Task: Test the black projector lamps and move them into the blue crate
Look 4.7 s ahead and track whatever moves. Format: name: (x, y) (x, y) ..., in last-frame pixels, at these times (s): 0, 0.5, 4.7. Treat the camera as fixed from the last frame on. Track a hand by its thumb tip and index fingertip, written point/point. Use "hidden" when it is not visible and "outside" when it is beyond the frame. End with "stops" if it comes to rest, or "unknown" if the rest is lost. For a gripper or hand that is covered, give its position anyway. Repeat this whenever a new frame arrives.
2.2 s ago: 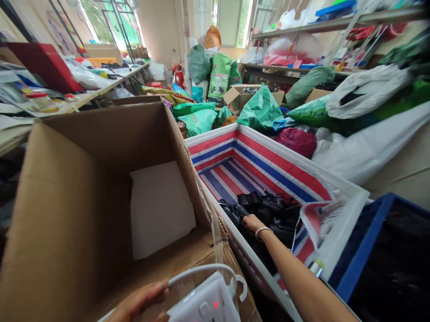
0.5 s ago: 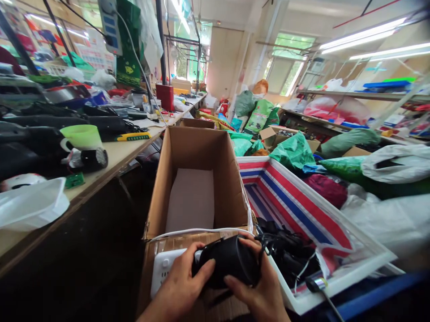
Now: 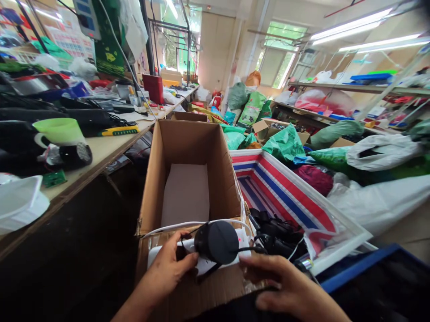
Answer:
black projector lamp: (215, 241) (214, 239) (209, 211)
left hand: (203, 250)/(198, 236) (200, 250)/(190, 237) (200, 236)/(199, 227)
right hand: (256, 301)/(245, 265) (256, 263)/(253, 253) (240, 238)/(240, 233)

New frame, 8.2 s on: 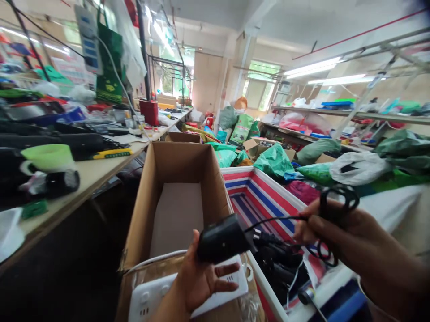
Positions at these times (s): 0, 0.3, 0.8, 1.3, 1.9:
black projector lamp: (223, 239) (226, 272) (224, 278) (207, 240) (206, 225)
left hand: (198, 230)/(224, 241) (203, 281)/(212, 255) (209, 303)/(203, 262) (192, 271)/(181, 259) (187, 267)/(176, 249)
right hand: (304, 215)/(302, 217) (271, 279)/(251, 234) (228, 290)/(238, 250) (258, 309)/(256, 301) (245, 277)/(244, 271)

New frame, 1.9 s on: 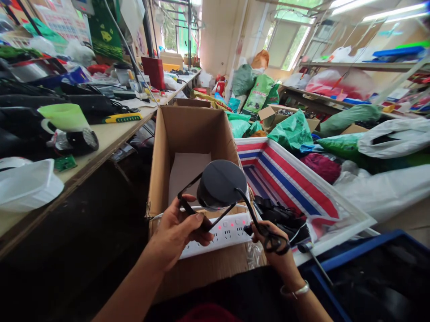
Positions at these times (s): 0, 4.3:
black projector lamp: (220, 185) (242, 196)
left hand: (206, 214)/(194, 201) (221, 224)/(216, 203)

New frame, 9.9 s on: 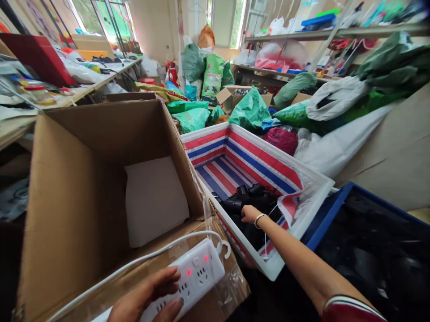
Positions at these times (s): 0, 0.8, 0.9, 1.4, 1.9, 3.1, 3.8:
black projector lamp: (234, 207) (259, 201) (269, 178) (247, 218) (237, 198) (240, 273) (181, 272)
right hand: (243, 217)/(245, 213) (270, 189)/(280, 195) (293, 175)/(293, 186) (301, 189)/(291, 201) (294, 180)/(272, 174) unknown

